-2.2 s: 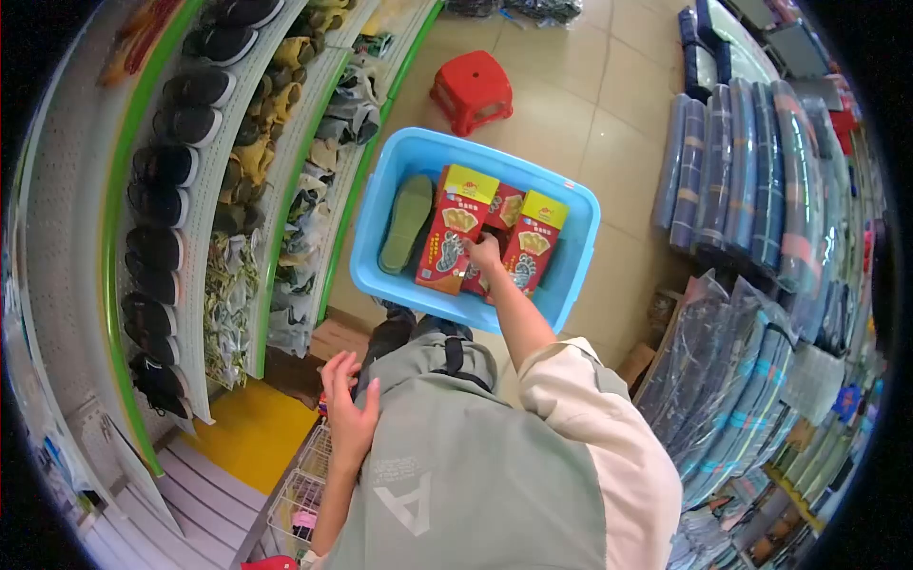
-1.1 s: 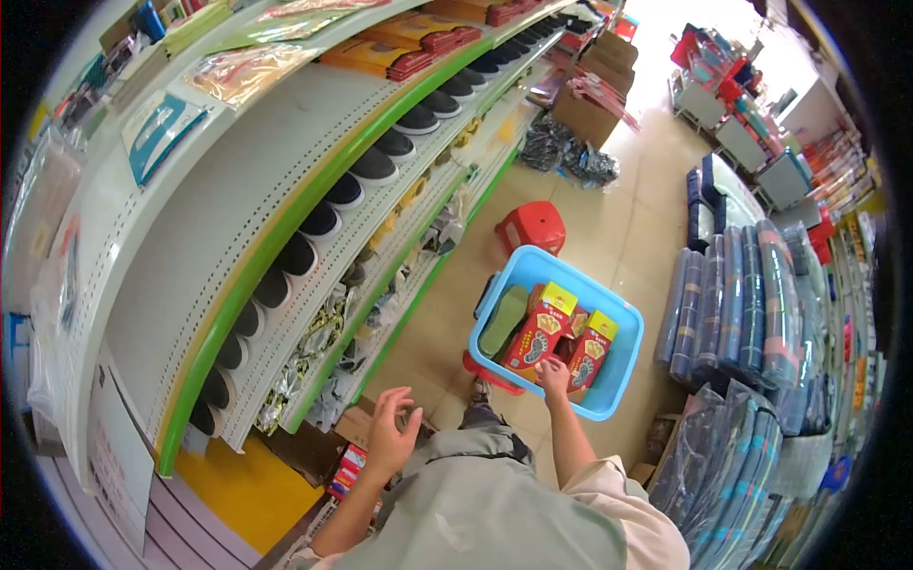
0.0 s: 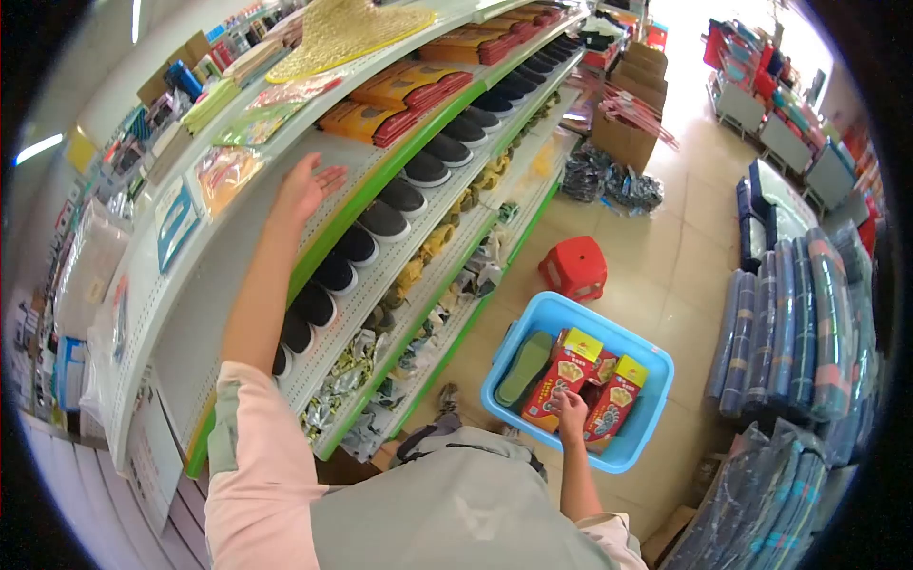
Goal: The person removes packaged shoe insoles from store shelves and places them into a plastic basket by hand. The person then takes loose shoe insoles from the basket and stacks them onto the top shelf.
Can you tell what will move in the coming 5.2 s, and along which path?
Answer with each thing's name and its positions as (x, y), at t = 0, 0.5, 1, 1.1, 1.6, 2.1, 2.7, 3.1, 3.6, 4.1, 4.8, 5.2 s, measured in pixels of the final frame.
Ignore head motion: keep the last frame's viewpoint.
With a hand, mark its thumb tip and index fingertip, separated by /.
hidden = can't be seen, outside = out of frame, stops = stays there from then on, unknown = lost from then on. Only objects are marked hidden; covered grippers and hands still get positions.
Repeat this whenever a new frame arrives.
stack of orange and red insole packs: (365, 124) (369, 120) (374, 117) (374, 119) (354, 160) (518, 358) (558, 396) (560, 407) (577, 422) (571, 394) (610, 367) (605, 362)
left hand: (317, 152)/(320, 159) (351, 118)/(352, 137) (373, 107)/(373, 116) (375, 107)/(377, 113) (327, 186)/(337, 182) (451, 421)/(460, 374) (498, 428)/(501, 387) (499, 439)/(506, 424) (515, 456)/(523, 434) (525, 427)/(526, 389) (492, 458)/(493, 431) (480, 445)/(480, 419)
right hand: (562, 392)/(562, 390) (561, 417)/(560, 415) (559, 415)/(557, 414) (559, 416)/(558, 414) (569, 407)/(568, 405) (564, 382)/(512, 334) (588, 400)/(558, 347) (585, 424)/(562, 360) (602, 445)/(573, 375) (558, 414)/(554, 395) (608, 372)/(609, 371) (602, 370)/(600, 371)

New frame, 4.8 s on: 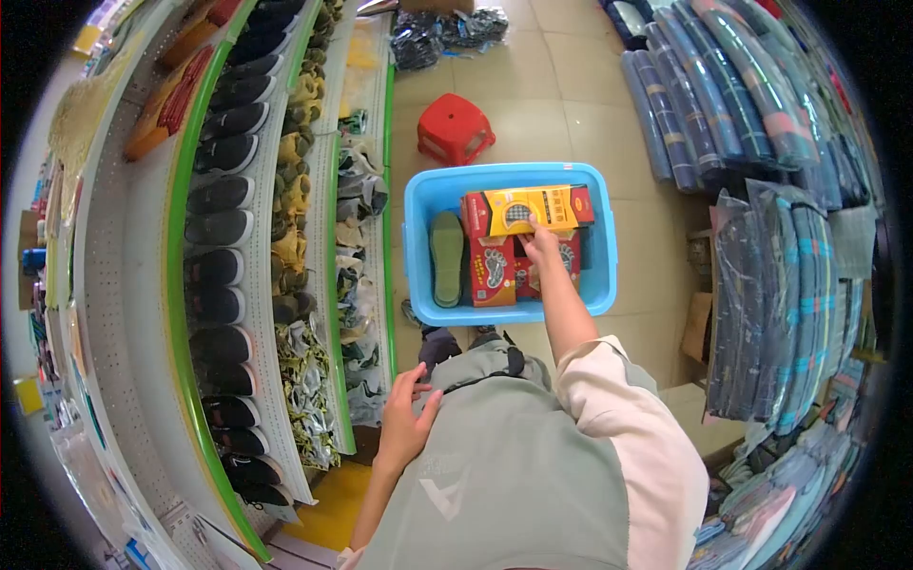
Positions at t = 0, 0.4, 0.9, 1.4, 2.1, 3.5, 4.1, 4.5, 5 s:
stack of orange and red insole packs: (160, 121) (160, 121) (160, 121) (160, 121) (156, 123) (146, 136) (190, 237) (467, 283) (541, 274)
left hand: (438, 396)/(423, 367) (420, 389)/(404, 362) (287, 298)/(287, 279) (137, 160)/(149, 165) (142, 127)/(160, 129) (132, 138)/(143, 136) (203, 319)/(205, 288) (437, 358)/(419, 301) (441, 344)/(430, 321)
right hand: (531, 216)/(532, 213) (525, 215)/(525, 217) (524, 260)/(518, 265) (528, 258)/(521, 262) (517, 287)/(512, 287) (530, 297)/(524, 296) (464, 254)/(457, 253) (470, 285)/(463, 265) (548, 268)/(543, 264)

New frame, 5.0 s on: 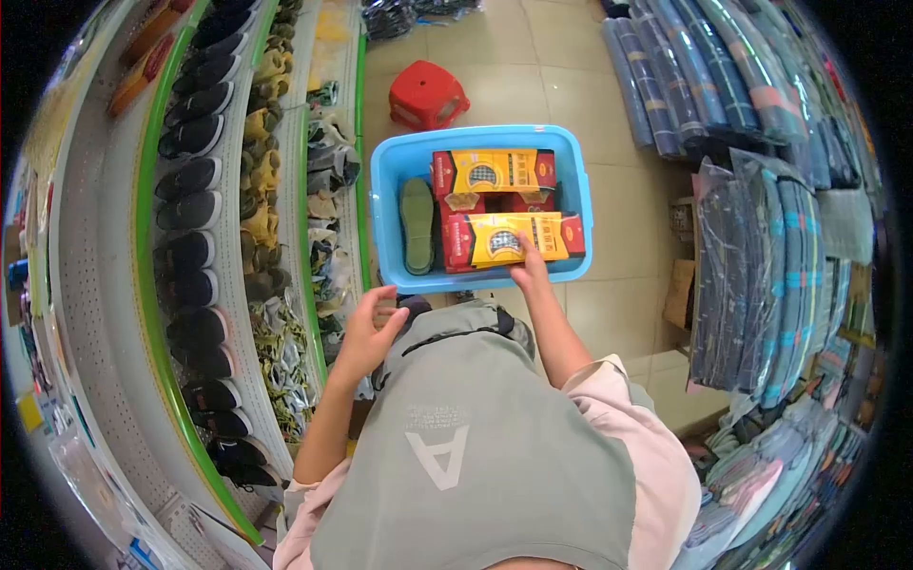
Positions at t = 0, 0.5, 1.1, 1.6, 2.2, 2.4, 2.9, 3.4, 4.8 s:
stack of orange and red insole packs: (140, 74) (140, 74) (140, 74) (140, 74) (137, 72) (137, 71) (133, 75) (109, 116) (283, 393)
left hand: (405, 312)/(394, 289) (406, 324)/(395, 304) (356, 290)/(344, 265) (128, 121)/(120, 117) (157, 64)/(139, 58) (160, 58)/(145, 47) (145, 58)/(140, 56) (113, 129)/(105, 111) (298, 467)/(260, 452)
right hand: (520, 232)/(516, 227) (509, 231)/(500, 233) (502, 242)/(495, 249) (497, 242)/(491, 245) (471, 268)/(467, 269) (466, 269)/(463, 269) (481, 279)/(478, 278) (502, 246)/(494, 246) (283, 402)/(270, 384)

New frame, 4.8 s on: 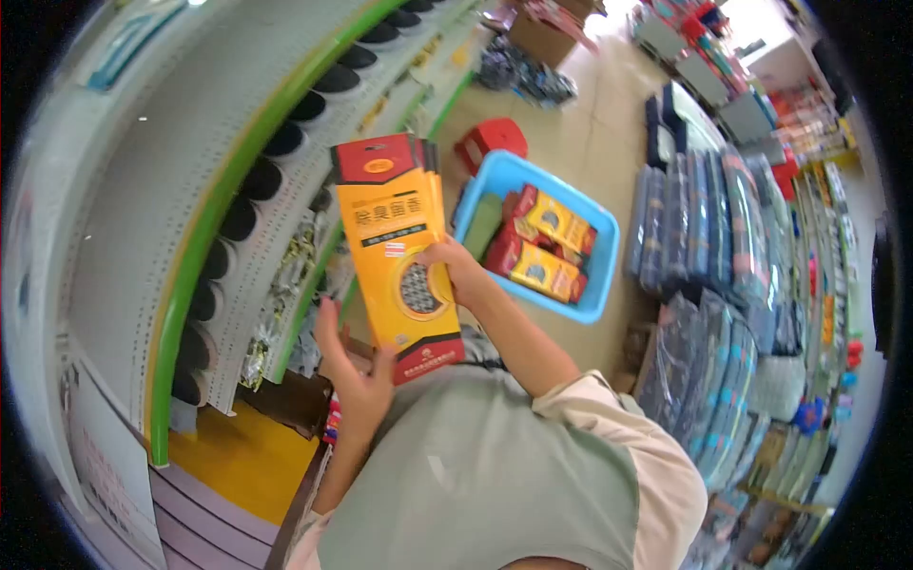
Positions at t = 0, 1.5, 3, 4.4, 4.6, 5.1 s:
stack of orange and red insole packs: (399, 256) (561, 253) (560, 261) (563, 248) (562, 237) (417, 402)
left hand: (385, 342)/(336, 302) (505, 380)/(490, 376) (461, 461)/(464, 461) (406, 372)/(401, 373) (393, 346)/(392, 343) (317, 403)/(333, 328)
right hand: (417, 257)/(396, 238) (567, 249)/(558, 247) (586, 277)/(586, 276) (574, 233)/(571, 233) (578, 223)/(571, 221) (427, 373)/(405, 360)

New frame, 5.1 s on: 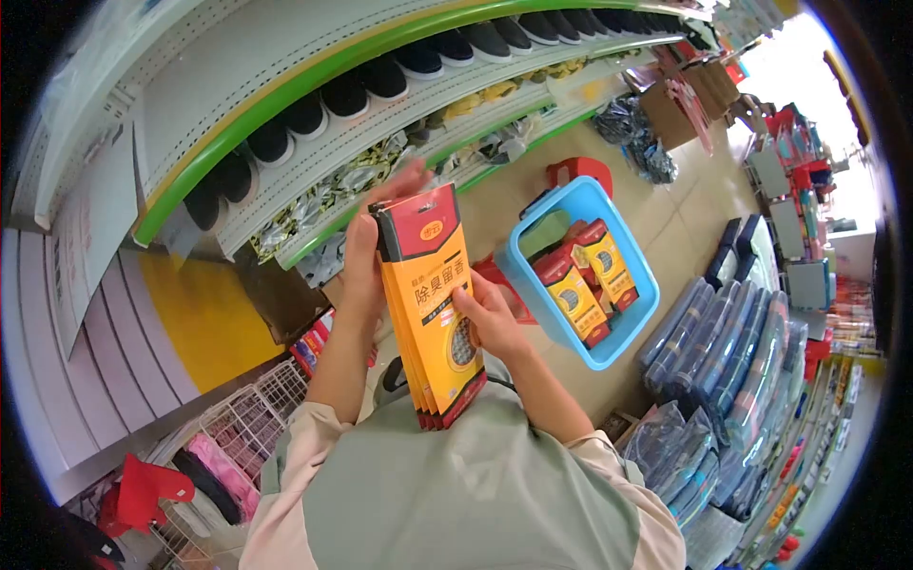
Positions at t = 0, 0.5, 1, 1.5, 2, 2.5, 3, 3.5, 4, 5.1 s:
stack of orange and red insole packs: (432, 306) (375, 314) (408, 293) (502, 252) (589, 136) outside outside outside outside outside
left hand: (361, 217)/(411, 180) (254, 289)/(316, 228) (339, 313)/(343, 219) (514, 292)/(494, 259) (604, 142)/(590, 122) outside outside outside outside (658, 45)/(653, 49)
right hand: (456, 288)/(439, 270) (405, 312)/(390, 304) (431, 300)/(417, 291) (524, 257)/(511, 249) (621, 229)/(607, 221) (632, 268)/(623, 265) (612, 263)/(602, 261) (598, 261)/(589, 260) (597, 250)/(589, 250) (591, 302)/(595, 304)

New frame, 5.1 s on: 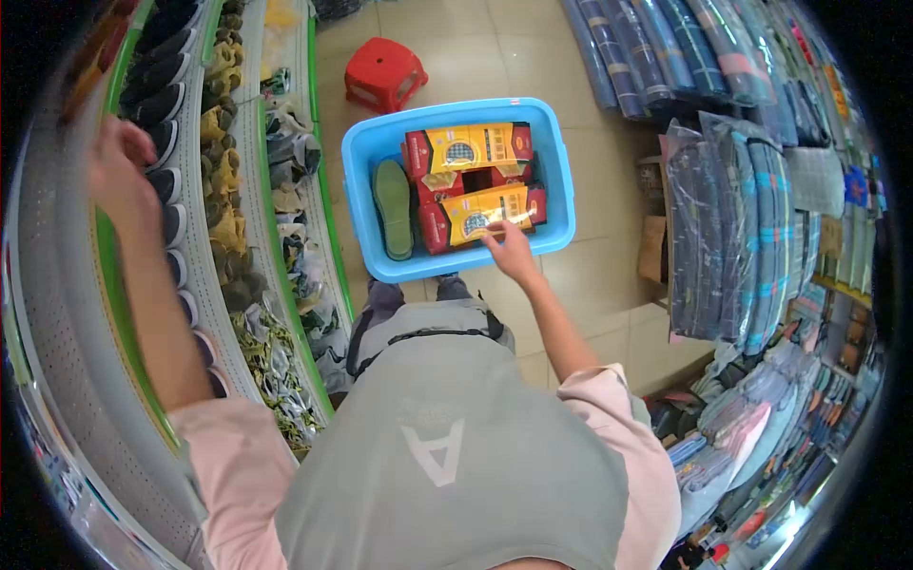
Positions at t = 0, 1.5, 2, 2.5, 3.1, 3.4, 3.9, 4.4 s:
stack of orange and red insole packs: (485, 214) (482, 212) (482, 209) (491, 203) (482, 231) (449, 313) (425, 342) (419, 348)
left hand: (119, 121)/(129, 124) (400, 324)/(403, 319) (405, 327)/(407, 323) (409, 332)/(409, 326) (428, 277)/(396, 234) (361, 259)/(375, 172) (285, 318)/(357, 220) (276, 295)/(357, 230)
right hand: (485, 237)/(492, 227) (488, 207)/(487, 215) (487, 206)/(485, 211) (493, 198)/(492, 204) (496, 236)/(480, 213) (467, 307)/(430, 271) (455, 329)/(404, 298) (444, 328)/(395, 302)

